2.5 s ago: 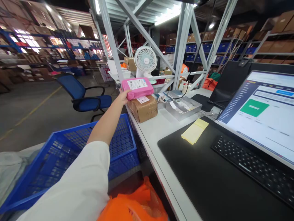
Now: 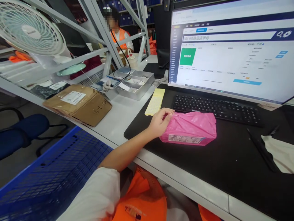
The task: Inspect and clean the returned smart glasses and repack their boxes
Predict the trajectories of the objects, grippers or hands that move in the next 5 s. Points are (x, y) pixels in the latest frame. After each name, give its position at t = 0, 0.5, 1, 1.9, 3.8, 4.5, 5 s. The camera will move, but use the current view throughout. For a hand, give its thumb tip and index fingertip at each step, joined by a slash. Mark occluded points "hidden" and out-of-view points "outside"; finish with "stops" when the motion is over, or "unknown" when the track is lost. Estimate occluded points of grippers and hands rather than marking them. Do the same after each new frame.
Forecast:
pink plastic mailer bag: (189, 128) (190, 128) (187, 128) (186, 127) (193, 115) (191, 119) (197, 124)
left hand: (173, 114)/(172, 117) (178, 121)/(176, 117) (174, 120)/(173, 121) (173, 118)/(173, 116) (180, 126)/(170, 108) (171, 117)/(179, 120) (175, 128)/(181, 118)

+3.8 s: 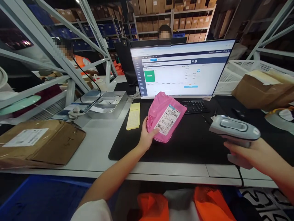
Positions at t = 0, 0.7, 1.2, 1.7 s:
pink plastic mailer bag: (165, 117) (165, 119) (169, 121) (158, 119)
left hand: (158, 127)/(148, 117) (150, 123)/(157, 123) (155, 130)/(159, 122) (149, 126)/(150, 118)

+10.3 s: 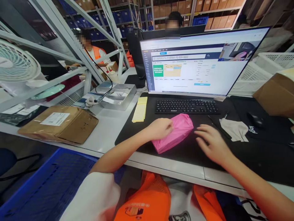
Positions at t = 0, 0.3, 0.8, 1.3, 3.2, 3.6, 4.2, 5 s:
pink plastic mailer bag: (174, 133) (174, 134) (176, 135) (173, 135) (101, 120) (97, 121) (102, 120) (102, 120)
silver box sleeve with glasses picture: hidden hidden (176, 138) (176, 138) hidden (218, 134) (227, 131) (197, 128)
left hand: (173, 128)/(170, 131) (174, 128)/(171, 131) (165, 124)/(167, 120) (167, 149)/(158, 149) (97, 122)/(93, 119) (121, 120)/(115, 118) (198, 162)/(190, 122) (175, 136)/(184, 135)
right hand: (199, 136)/(196, 131) (172, 138)/(173, 139) (184, 151)/(188, 151) (180, 153)/(187, 159) unknown

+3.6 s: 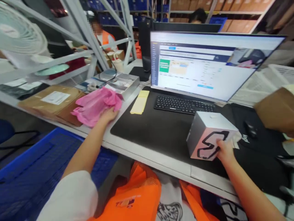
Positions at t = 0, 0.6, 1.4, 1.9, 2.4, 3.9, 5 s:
pink plastic mailer bag: (97, 106) (113, 104) stops
silver box sleeve with glasses picture: (211, 136) (221, 134) (193, 127) (193, 127) (196, 128) (195, 128) (191, 119)
left hand: (120, 109)/(115, 106) (187, 160)/(187, 122) (170, 133)/(179, 133) (170, 133)/(179, 133) (170, 133)/(180, 131) (172, 134)/(180, 124) (165, 125)/(173, 122)

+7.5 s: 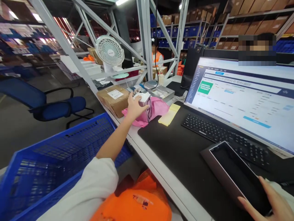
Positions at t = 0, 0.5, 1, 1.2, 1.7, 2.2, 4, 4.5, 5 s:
silver box sleeve with glasses picture: (143, 104) (150, 110) (149, 113) stops
silver inner box tray: hidden (236, 177) (234, 177) (223, 161) (241, 173) (238, 169) (238, 163) (238, 165) (243, 171)
black glasses case: hidden (242, 174) (237, 174) (225, 159) (245, 156) (236, 143) (207, 168) stops
crumpled white wrapping paper: hidden hidden hidden hidden (247, 181) (243, 176) outside outside (270, 216)
left hand: (147, 106)/(141, 98) (150, 113)/(146, 105) (189, 150)/(191, 140) (242, 195)/(246, 186) (236, 158)/(226, 148) (228, 136)/(225, 124) (217, 175)/(222, 166) (217, 176)/(218, 168) (216, 184)/(220, 175)

